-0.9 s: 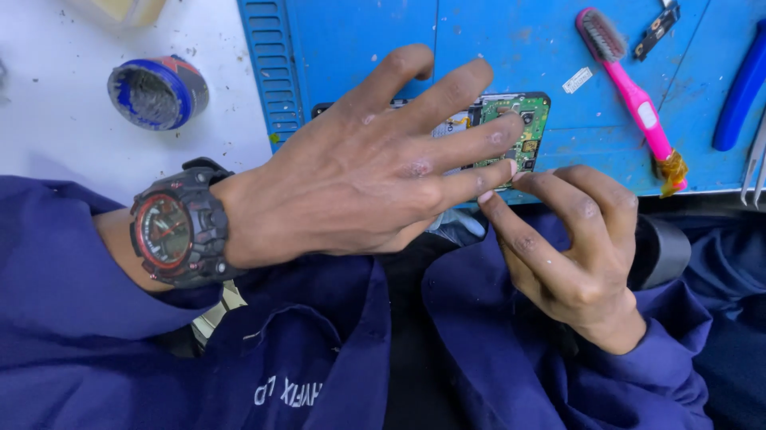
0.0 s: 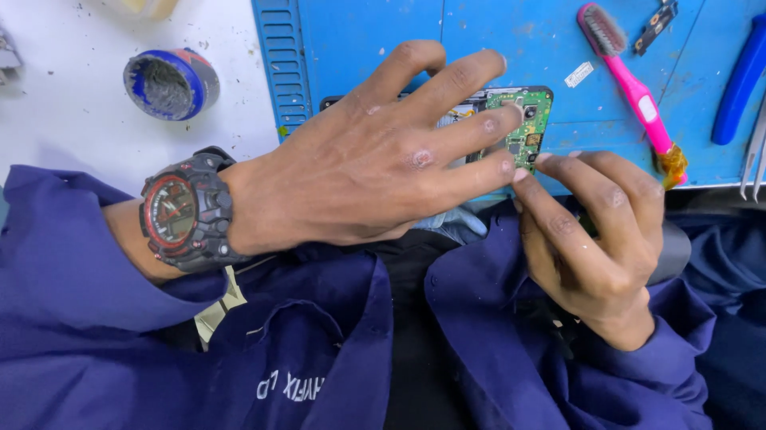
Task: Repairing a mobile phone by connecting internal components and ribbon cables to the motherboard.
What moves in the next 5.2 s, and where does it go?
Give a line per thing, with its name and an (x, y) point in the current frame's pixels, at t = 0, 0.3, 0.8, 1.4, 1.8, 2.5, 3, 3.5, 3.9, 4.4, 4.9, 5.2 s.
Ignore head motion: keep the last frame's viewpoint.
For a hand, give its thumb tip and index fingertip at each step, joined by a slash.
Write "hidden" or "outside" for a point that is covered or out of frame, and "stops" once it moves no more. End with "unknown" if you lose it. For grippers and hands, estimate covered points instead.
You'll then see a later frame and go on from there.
left hand: (471, 151)/(496, 150) (512, 155)/(482, 158) (510, 154)/(474, 160) (509, 172)/(504, 162) (504, 168)/(497, 159) (518, 157)/(512, 136) (495, 154)/(507, 132) (487, 156)/(504, 142) (482, 158)/(498, 130) (470, 168)/(495, 138) (465, 162)/(491, 140) (468, 160)/(489, 133)
right hand: (525, 183)/(518, 174) (551, 190)/(525, 165) (542, 189)/(518, 162) (547, 184)/(516, 156) (562, 175)/(530, 137) (593, 155)/(549, 131) (578, 146)/(535, 121) (550, 134)/(520, 121) (564, 114)/(547, 111) (496, 67)/(506, 65) (507, 52)/(501, 69) (563, 97)/(570, 94)

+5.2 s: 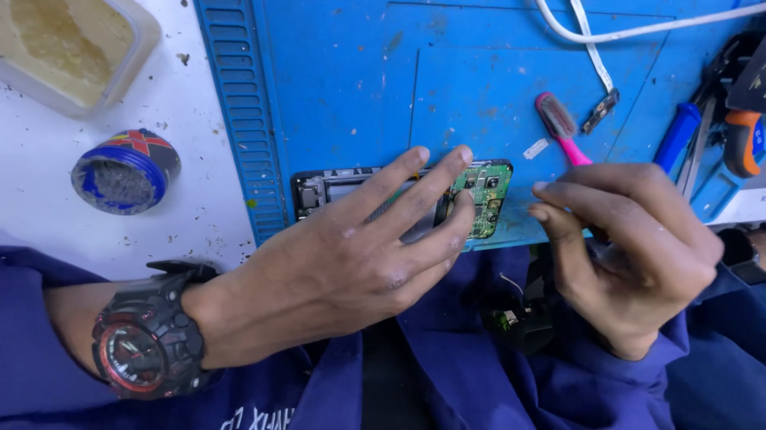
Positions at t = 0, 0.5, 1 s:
right hand: (529, 195)/(535, 189) (494, 198)/(515, 206) (522, 220)/(511, 209)

